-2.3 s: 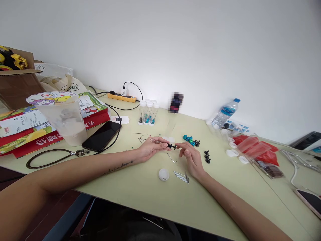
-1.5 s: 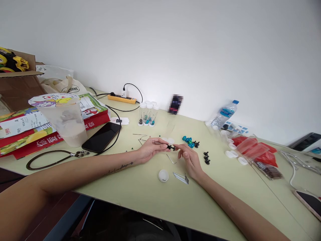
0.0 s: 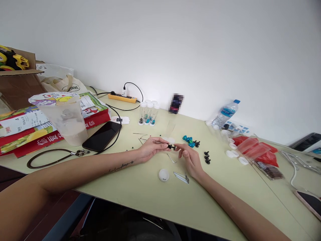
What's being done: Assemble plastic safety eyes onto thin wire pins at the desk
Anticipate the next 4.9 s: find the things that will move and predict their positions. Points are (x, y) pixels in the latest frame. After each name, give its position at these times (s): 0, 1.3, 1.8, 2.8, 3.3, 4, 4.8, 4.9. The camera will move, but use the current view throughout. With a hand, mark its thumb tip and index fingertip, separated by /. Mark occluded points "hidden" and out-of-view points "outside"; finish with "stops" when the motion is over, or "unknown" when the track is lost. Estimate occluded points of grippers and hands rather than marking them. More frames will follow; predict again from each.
left hand: (167, 146)/(168, 143) (168, 146)/(168, 144) (167, 146)/(168, 144) (167, 147)/(168, 144) (167, 146)/(168, 144) (170, 151)/(172, 148) (169, 149)/(171, 146) (169, 148)/(171, 146)
right hand: (184, 150)/(175, 146) (184, 150)/(173, 148) (183, 151)/(172, 151) (182, 150)/(173, 145) (182, 150)/(173, 147) (177, 152)/(176, 158) (176, 153)/(174, 151) (176, 152)/(174, 150)

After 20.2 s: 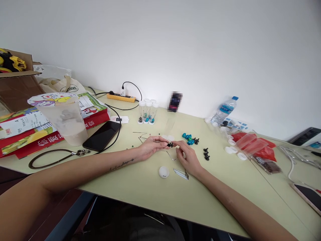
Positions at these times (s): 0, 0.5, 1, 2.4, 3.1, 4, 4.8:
left hand: (166, 144)/(167, 142) (166, 144)/(167, 141) (166, 144)/(167, 141) (166, 144)/(167, 141) (166, 144)/(167, 142) (166, 143)/(167, 141) (171, 151)/(172, 147)
right hand: (179, 149)/(171, 142) (179, 150)/(171, 142) (179, 149)/(171, 142) (179, 150)/(171, 142) (179, 149)/(172, 142) (179, 149)/(171, 142) (174, 154)/(173, 155)

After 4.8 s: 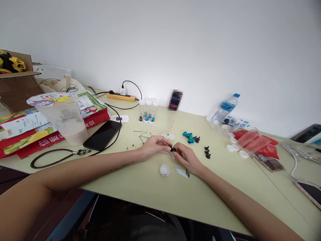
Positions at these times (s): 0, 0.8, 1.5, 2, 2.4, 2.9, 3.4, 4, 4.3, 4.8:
wire pin with black safety eyes: (173, 149) (169, 148) (169, 147) (169, 154) (181, 135) (174, 117) (170, 126) (167, 130) (167, 131) (168, 134)
clear plastic tube: (170, 125) (170, 125) (170, 125) (170, 125) (170, 125) (171, 125) (170, 125) (170, 127) (170, 128) (170, 132)
left hand: (171, 149)/(172, 145) (170, 147)/(175, 147) (169, 143)/(173, 147) (174, 152)/(176, 156) (166, 136)/(162, 126) (169, 135)/(169, 129) (168, 133)/(169, 129) (168, 133)/(168, 127) (169, 134)/(169, 129) (173, 137)/(173, 132)
right hand: (175, 152)/(174, 153) (181, 145)/(175, 142) (183, 145)/(177, 141) (182, 147)/(177, 145) (196, 130)/(191, 132) (186, 112)/(180, 115) (178, 116)/(172, 117) (181, 114)/(171, 118) (178, 120)/(172, 125) (174, 127)/(173, 130)

